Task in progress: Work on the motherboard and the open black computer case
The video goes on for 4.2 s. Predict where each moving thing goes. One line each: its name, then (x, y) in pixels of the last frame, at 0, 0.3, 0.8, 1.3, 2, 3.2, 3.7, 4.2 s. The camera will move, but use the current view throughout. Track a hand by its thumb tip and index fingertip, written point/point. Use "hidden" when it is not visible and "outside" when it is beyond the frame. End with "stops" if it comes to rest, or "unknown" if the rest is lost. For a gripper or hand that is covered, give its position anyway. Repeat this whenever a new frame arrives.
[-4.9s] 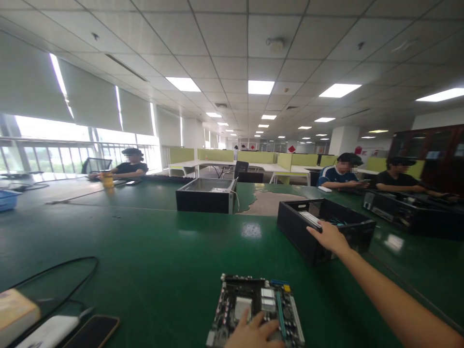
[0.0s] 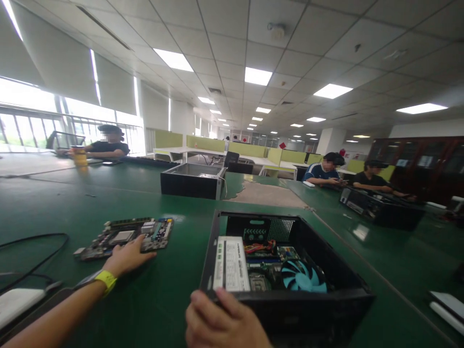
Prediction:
motherboard: (129, 238) (148, 241) (205, 268) (248, 313) (249, 314) stops
open black computer case with teal fan: hidden (303, 242) (316, 218) stops
left hand: (153, 251)/(144, 237) (164, 262)/(159, 242) (216, 320)/(217, 275) (255, 339)/(260, 330) (219, 283)/(224, 282) stops

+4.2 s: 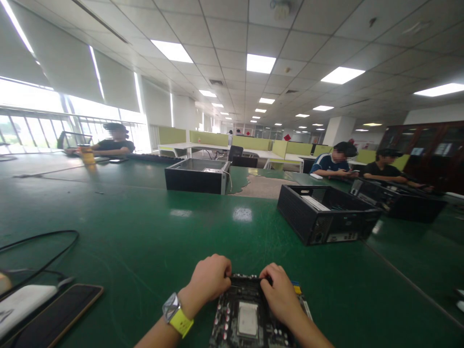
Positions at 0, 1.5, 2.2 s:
motherboard: (257, 314) (241, 289) (130, 235)
left hand: (223, 280)/(228, 279) (266, 331)/(268, 322) (149, 243)/(155, 235)
right hand: (267, 281)/(262, 284) (274, 257)/(274, 248) (310, 211)/(319, 207)

